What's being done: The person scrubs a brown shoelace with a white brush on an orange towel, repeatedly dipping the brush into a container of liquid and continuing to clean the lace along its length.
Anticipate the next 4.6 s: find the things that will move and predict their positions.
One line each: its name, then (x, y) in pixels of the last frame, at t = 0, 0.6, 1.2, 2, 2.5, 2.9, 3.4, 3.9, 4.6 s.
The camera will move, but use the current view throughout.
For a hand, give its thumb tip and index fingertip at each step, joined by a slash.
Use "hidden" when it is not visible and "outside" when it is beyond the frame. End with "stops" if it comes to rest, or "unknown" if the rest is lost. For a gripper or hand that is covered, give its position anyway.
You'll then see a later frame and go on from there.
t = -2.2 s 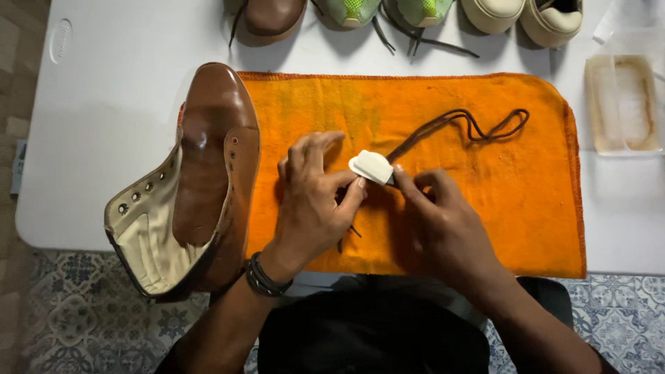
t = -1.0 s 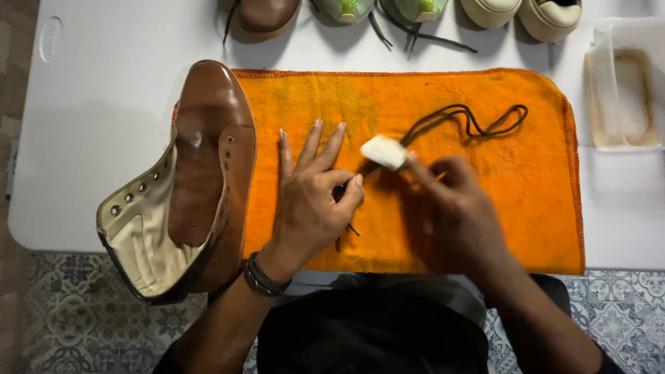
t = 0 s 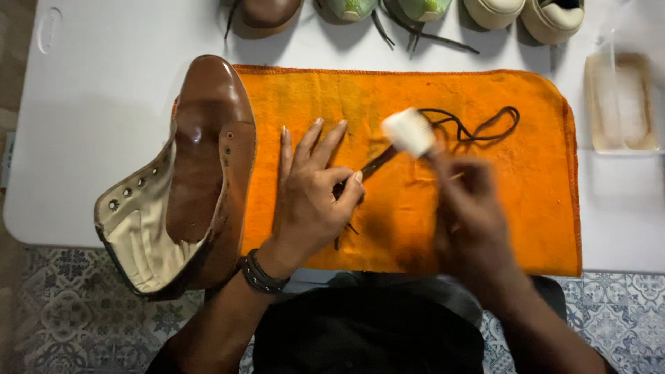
small white brush with black handle: (417, 140) (384, 161) (409, 142) (395, 152) (382, 165) (381, 166) (417, 145) (396, 155) (425, 137)
brown shoelace: (434, 117) (426, 118) (427, 119) (420, 120) (421, 121) (421, 122) (425, 121) (421, 123) (434, 120)
right hand: (436, 198)/(435, 150) (408, 211)/(399, 164) (436, 200)/(426, 148) (418, 196)/(422, 157) (400, 209)/(397, 167) (399, 209)/(393, 167) (442, 206)/(430, 145) (428, 210)/(412, 165) (453, 193)/(438, 142)

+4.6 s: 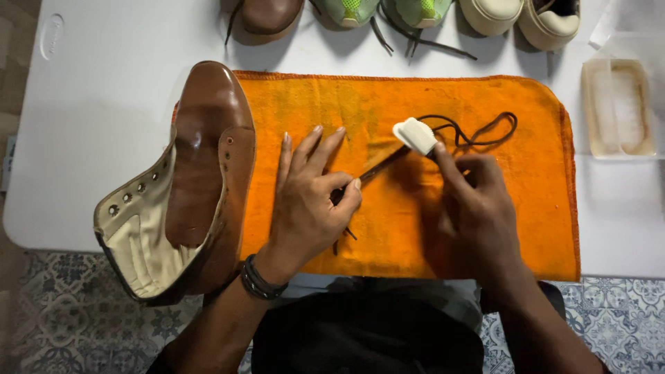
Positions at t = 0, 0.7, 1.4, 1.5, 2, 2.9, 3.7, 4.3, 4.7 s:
small white brush with black handle: (423, 141) (403, 156) (380, 172) (420, 143) (439, 141) (469, 125) (478, 132) (508, 69) (520, 58)
brown shoelace: (432, 124) (419, 125) (420, 125) (430, 121) (408, 143) (410, 160) (424, 163) (425, 145) (424, 141)
left hand: (358, 182)/(353, 191) (357, 184)/(352, 190) (357, 184)/(352, 186) (358, 183)/(353, 190) (357, 185)/(352, 191) (347, 178)/(347, 181) (405, 174)/(395, 199) (371, 180)/(362, 203) (371, 176)/(363, 186)
right hand: (451, 196)/(436, 145) (435, 217)/(415, 158) (417, 221)/(397, 171) (446, 197)/(432, 144) (467, 182)/(459, 136) (454, 159)/(473, 161) (465, 161)/(476, 163) (520, 94)/(527, 114) (522, 88)/(524, 89)

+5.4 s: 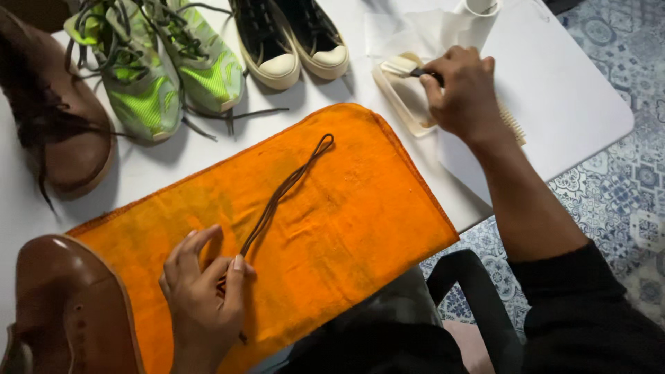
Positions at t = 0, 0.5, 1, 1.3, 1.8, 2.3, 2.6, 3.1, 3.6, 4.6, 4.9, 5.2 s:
small white brush with black handle: (408, 70) (408, 71) (409, 70) (413, 70) (375, 193) (371, 183) (261, 240) (262, 232) (266, 232) (259, 237) (272, 207) (272, 221)
brown shoelace: (269, 211) (267, 211) (266, 213) (265, 218) (266, 217) (262, 222) (266, 209) (263, 210) (260, 213) (261, 212) (255, 228) (262, 206)
right hand: (424, 77)/(421, 73) (417, 85)/(418, 75) (419, 85)/(418, 82) (428, 87)/(423, 79) (395, 204)/(390, 187) (391, 197)/(383, 183) (306, 272)/(278, 238) (302, 253)/(281, 227) (314, 261)/(274, 228) (301, 267)/(271, 234) (322, 238)/(282, 204) (320, 244)/(278, 217)

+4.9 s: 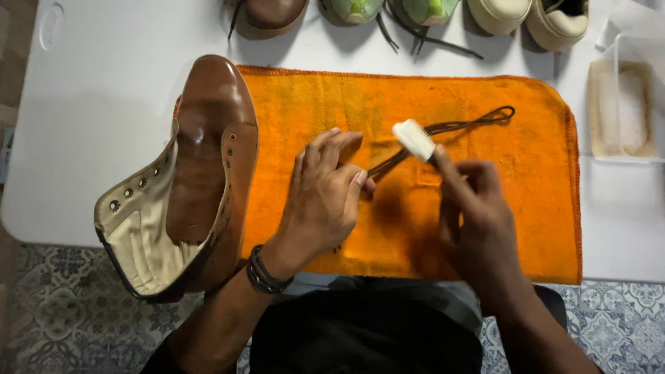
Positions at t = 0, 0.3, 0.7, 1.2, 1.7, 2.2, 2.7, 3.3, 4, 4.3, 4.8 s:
small white brush with black handle: (421, 146) (410, 160) (434, 137) (386, 170) (394, 168) (407, 152) (393, 164) (425, 143) (422, 148) (407, 157) (421, 143)
brown shoelace: (400, 157) (420, 139) (407, 149) (411, 144) (413, 143) (419, 132) (413, 142) (400, 151) (396, 155) (418, 134) (398, 153)
right hand: (448, 202)/(439, 149) (439, 206)/(422, 159) (466, 186)/(453, 138) (414, 224)/(405, 171) (421, 212)/(403, 166) (437, 207)/(423, 154) (415, 212)/(408, 167) (450, 187)/(440, 143) (449, 199)/(438, 144) (436, 220)/(423, 156) (442, 197)/(437, 145)

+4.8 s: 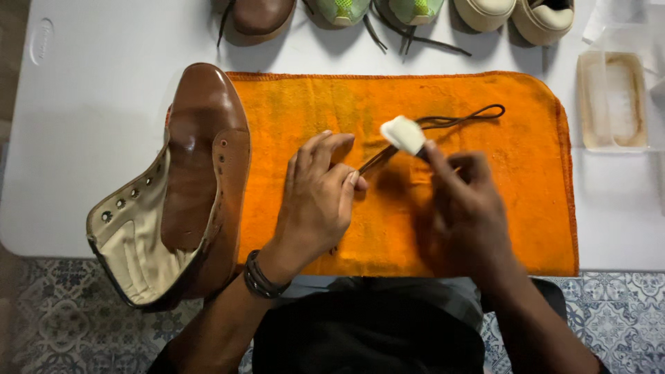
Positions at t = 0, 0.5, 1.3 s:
small white brush with black handle: (412, 141) (375, 171) (382, 168)
brown shoelace: (389, 153) (400, 140) (400, 143)
right hand: (435, 195)/(427, 143) (411, 214)/(393, 174) (402, 211)/(394, 168)

